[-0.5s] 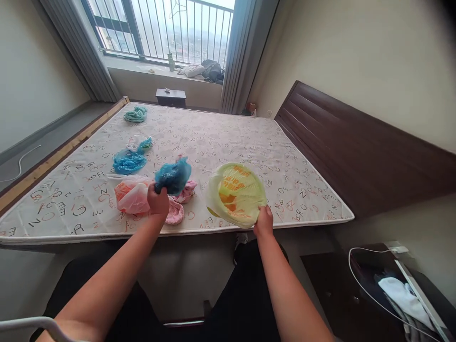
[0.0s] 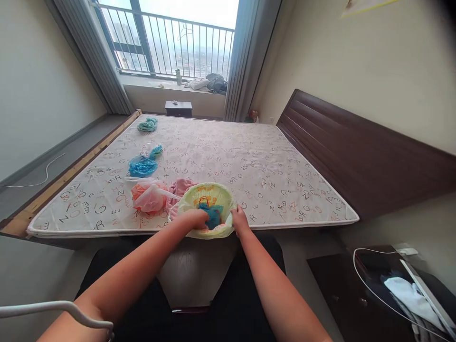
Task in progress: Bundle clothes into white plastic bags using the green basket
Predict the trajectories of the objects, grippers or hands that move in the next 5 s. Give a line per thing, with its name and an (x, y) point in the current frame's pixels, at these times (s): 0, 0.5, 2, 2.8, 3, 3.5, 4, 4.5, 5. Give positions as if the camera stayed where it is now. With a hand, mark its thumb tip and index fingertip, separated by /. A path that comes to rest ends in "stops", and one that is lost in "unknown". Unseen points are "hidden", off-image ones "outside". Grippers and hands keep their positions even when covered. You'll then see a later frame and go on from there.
white plastic bag with orange print: (207, 212) (207, 212) (207, 215) (208, 212) (209, 211) (207, 203) (204, 205) (199, 207) (202, 209)
teal blue cloth: (212, 215) (209, 215) (209, 215) (209, 215) (209, 215) (207, 207) (207, 210) (201, 212) (205, 213)
right hand: (231, 210)/(230, 204) (235, 212)/(234, 215) (229, 222)/(236, 218) unknown

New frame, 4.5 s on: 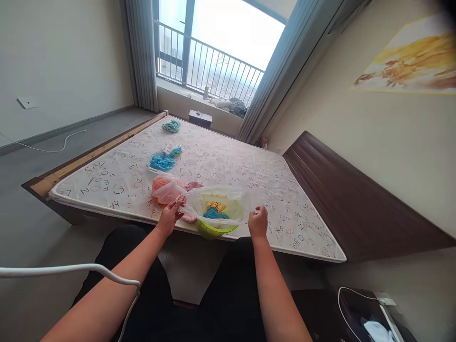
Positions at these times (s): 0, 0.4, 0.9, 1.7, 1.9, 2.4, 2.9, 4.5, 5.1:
white plastic bag with orange print: (217, 209) (217, 211) (215, 209) (219, 210) (221, 209) (225, 223) (225, 224) (222, 218) (225, 224)
teal blue cloth: (216, 214) (218, 216) hidden hidden hidden (221, 220) (223, 219) (225, 216) (225, 221)
left hand: (181, 201)/(182, 204) (193, 211)/(192, 211) (170, 191)/(174, 193) (184, 179)/(181, 178) (190, 177)/(182, 178) (220, 202)/(219, 199) (222, 206)/(225, 195) (221, 197)/(223, 197) (224, 208)/(224, 195)
right hand: (254, 212)/(253, 208) (241, 214)/(240, 208) (266, 202)/(267, 205) (269, 203)/(264, 207) (260, 195)/(258, 197) (225, 197)/(221, 188) (232, 189)/(232, 193) (222, 195)/(220, 191) (224, 191)/(223, 195)

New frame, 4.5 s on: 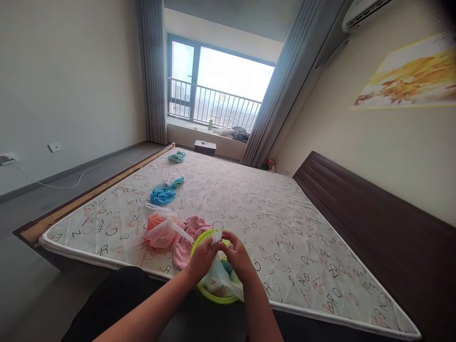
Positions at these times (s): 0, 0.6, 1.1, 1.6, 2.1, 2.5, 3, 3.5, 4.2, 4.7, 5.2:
white plastic bag with orange print: (221, 275) (226, 283) (222, 282) (219, 281) (219, 278) (221, 279) (220, 281) (227, 286) (222, 273) (215, 273) (220, 277)
left hand: (220, 243)/(223, 242) (224, 258)/(225, 238) (231, 259)/(228, 259) (230, 258)/(228, 261) (227, 254)/(227, 256) (221, 261)/(223, 260) (229, 263)/(220, 262) (234, 266)/(224, 270) (224, 246)/(220, 244) (225, 247)/(222, 247) (224, 254)/(223, 259)
right hand: (219, 242)/(219, 233) (223, 235)/(224, 237) (226, 234)/(228, 243) (223, 235)/(225, 246) (223, 236)/(226, 248) (231, 233)/(223, 240) (223, 236)/(225, 250) (228, 235)/(223, 245) (228, 245)/(227, 251) (221, 250)/(217, 245) (215, 255)/(214, 252)

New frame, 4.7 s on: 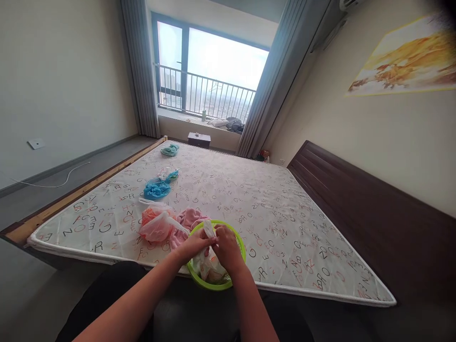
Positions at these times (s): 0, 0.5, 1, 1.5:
white plastic bag with orange print: (210, 262) (215, 266) (216, 258) (215, 251)
left hand: (220, 238)/(217, 238) (218, 244)/(218, 249) (214, 240)/(219, 240) (184, 244)/(185, 243)
right hand: (216, 241)/(212, 236) (210, 246)/(210, 243) (228, 229)/(229, 232) (256, 230)/(256, 238)

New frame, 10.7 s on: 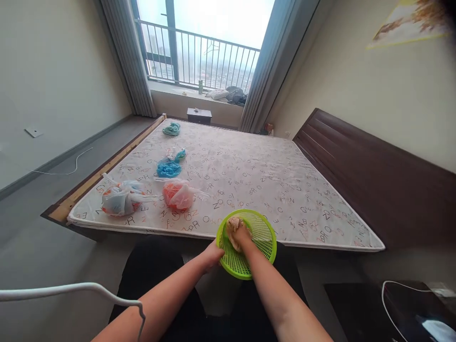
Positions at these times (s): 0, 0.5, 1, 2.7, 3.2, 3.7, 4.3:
green plastic basket: (247, 245) (240, 239) (235, 233) (244, 208) stops
pink towel: hidden (230, 232) (247, 215) hidden (204, 211) stops
plastic bag holding orange cloth: (179, 195) (179, 195) (179, 195) (179, 195) (179, 195) (175, 188) (170, 180)

